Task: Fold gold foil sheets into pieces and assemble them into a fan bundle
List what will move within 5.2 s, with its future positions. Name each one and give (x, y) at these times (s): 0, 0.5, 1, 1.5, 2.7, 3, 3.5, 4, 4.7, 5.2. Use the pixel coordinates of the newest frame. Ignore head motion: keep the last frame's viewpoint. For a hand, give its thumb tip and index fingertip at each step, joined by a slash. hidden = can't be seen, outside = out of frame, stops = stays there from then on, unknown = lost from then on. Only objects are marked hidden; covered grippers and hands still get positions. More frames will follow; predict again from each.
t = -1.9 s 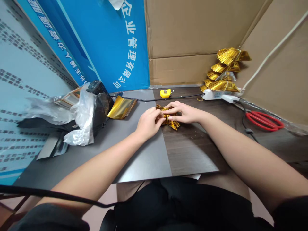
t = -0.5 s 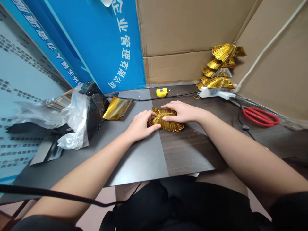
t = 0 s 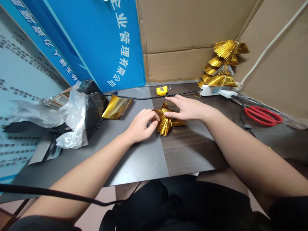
gold foil fan bundle: (166, 119) (165, 121) (165, 120) (164, 118) (164, 118) (163, 118) (162, 120) (160, 124) stops
left hand: (157, 121)/(157, 122) (166, 128)/(160, 127) (160, 124)/(157, 109) (158, 119)/(153, 106) (155, 116)/(153, 105) (160, 126)/(155, 107) (152, 119)/(154, 107) (151, 115)/(154, 113) (152, 114)/(156, 110) (157, 133)/(161, 110)
right hand: (163, 115)/(164, 100) (162, 119)/(155, 107) (170, 121)/(184, 118) (164, 121)/(176, 118) (164, 122)/(180, 121) (164, 124)/(179, 122) (161, 105)/(162, 110) (158, 118)/(157, 110) (154, 118)/(157, 119) (159, 112)/(167, 119)

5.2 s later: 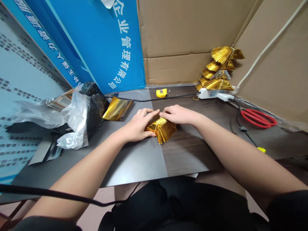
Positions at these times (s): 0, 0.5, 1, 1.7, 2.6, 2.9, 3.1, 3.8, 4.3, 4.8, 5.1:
gold foil fan bundle: (161, 127) (165, 119) (163, 114) stops
left hand: (156, 134)/(161, 112) (156, 124)/(154, 108) (150, 114)/(150, 113) (156, 124)/(155, 116) (154, 125)/(154, 115) (154, 124)/(154, 115) (154, 124)/(154, 114) (155, 124)/(152, 119) (157, 129)/(152, 124) (155, 129)/(153, 124) (150, 126)/(153, 126)
right hand: (158, 114)/(166, 121) (161, 109)/(156, 116) (164, 102)/(154, 106) (164, 103)/(156, 110) stops

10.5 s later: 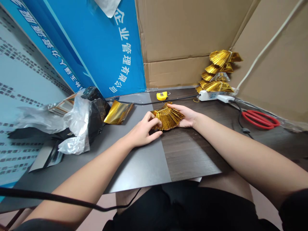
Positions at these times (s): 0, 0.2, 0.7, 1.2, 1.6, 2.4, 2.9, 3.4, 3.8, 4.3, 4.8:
left hand: (160, 132)/(160, 127) (160, 132)/(160, 127) (158, 130)/(160, 126) (157, 129)/(161, 127) (160, 131)/(160, 127) (156, 127)/(158, 124) (155, 126)/(161, 123) (155, 126)/(163, 123) (154, 127)/(160, 127) (160, 129)/(159, 127) (157, 126)/(158, 126)

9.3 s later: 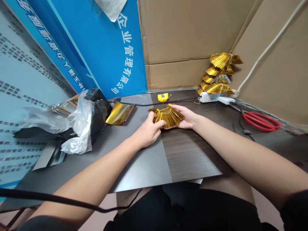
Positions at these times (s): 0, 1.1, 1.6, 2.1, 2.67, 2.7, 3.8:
left hand: (158, 128)/(165, 126) (162, 129)/(163, 126) (163, 129)/(164, 126) (164, 129)/(162, 126) (161, 128)/(164, 124) (161, 128)/(165, 124) (165, 128)/(165, 121)

